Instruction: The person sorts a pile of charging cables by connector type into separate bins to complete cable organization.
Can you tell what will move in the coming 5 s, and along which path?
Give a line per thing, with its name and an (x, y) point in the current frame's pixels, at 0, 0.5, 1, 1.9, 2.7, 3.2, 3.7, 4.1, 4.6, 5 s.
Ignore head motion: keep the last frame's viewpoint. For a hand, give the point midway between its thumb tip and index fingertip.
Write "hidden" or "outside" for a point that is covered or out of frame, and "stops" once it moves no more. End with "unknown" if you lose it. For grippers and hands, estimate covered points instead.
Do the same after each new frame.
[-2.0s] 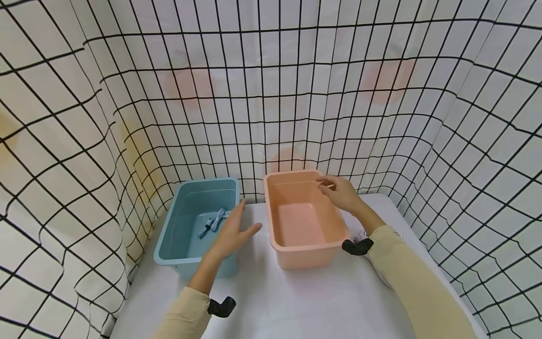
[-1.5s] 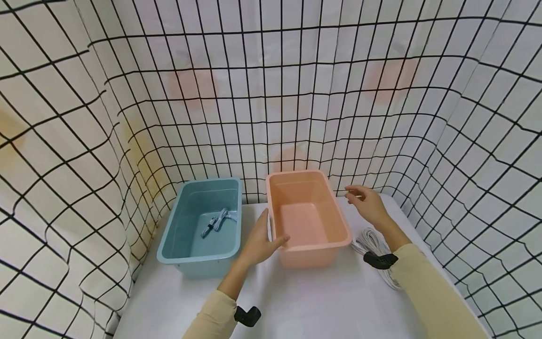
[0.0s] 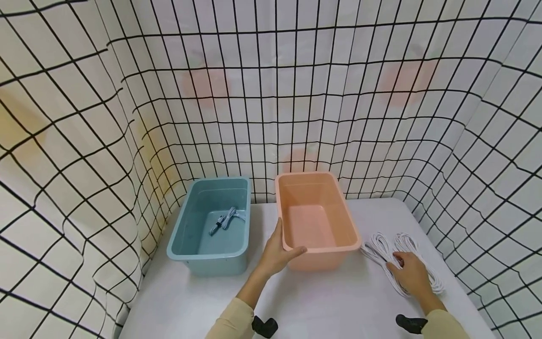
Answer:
coiled white charging cable: (390, 259) (391, 259) (394, 253) (392, 242) (390, 231) (386, 222) (382, 212) (373, 206) (367, 202) (363, 200)
right hand: (393, 259) (395, 259) (396, 251) (396, 240) (393, 231) (389, 221) (384, 209) (376, 203) (370, 200) (366, 198)

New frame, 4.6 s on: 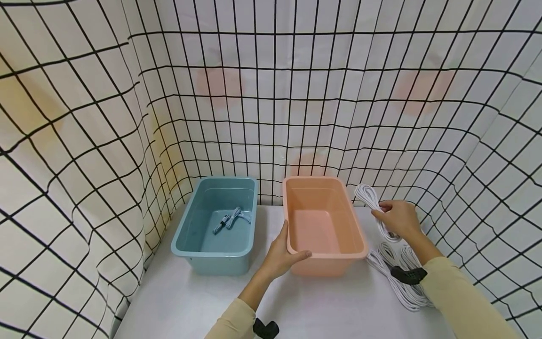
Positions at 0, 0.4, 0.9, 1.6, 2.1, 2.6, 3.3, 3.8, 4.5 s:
coiled white charging cable: (377, 209) (373, 207) (368, 207) (357, 206) (348, 204) (337, 202) (326, 203) (319, 203) (308, 203)
right hand: (379, 207) (375, 206) (369, 205) (359, 203) (350, 201) (339, 201) (326, 201) (320, 200) (310, 203)

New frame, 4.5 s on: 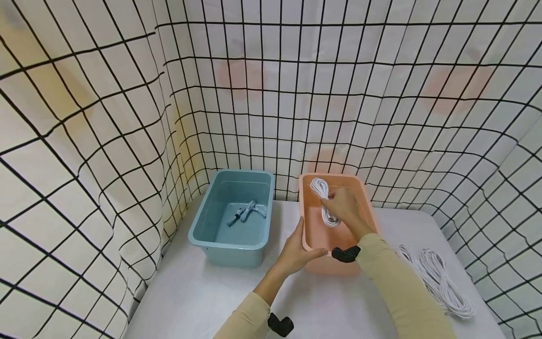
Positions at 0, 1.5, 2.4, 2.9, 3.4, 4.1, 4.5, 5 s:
coiled white charging cable: (325, 202) (319, 229) stops
right hand: (327, 201) (335, 195) (352, 199) (357, 202) (369, 203) (392, 210) (408, 220) (419, 238)

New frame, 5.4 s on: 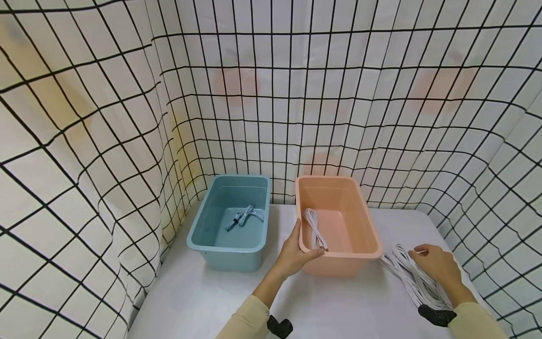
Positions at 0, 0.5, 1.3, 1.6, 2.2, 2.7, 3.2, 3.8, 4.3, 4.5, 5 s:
coiled white charging cable: (413, 270) (413, 270) (414, 271) (415, 267) (415, 259) (414, 251) (414, 242) (413, 233) (411, 223) (408, 219) (399, 213)
right hand: (416, 250) (415, 265) (416, 268) (417, 266) (416, 256) (416, 249) (415, 241) (414, 232) (411, 222) (409, 218) (398, 209)

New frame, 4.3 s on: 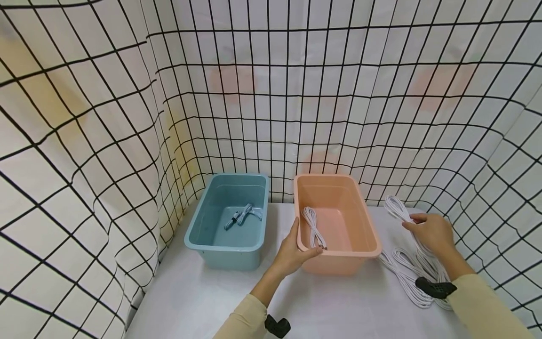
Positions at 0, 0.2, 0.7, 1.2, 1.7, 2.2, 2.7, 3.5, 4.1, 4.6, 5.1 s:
coiled white charging cable: (410, 221) (407, 217) (397, 211) (383, 207) (361, 203) (346, 200) (327, 230) stops
right hand: (410, 220) (408, 216) (397, 207) (382, 202) (360, 198) (346, 190) (348, 192) (356, 199) (371, 204) (385, 216) (394, 232)

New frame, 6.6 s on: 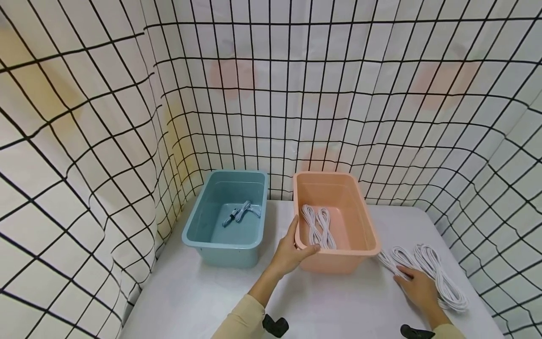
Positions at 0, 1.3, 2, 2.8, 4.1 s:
coiled white charging cable: (401, 274) (408, 262) (415, 246) (405, 222) (363, 194)
right hand: (400, 271) (406, 257) (415, 242) (405, 219) (366, 191)

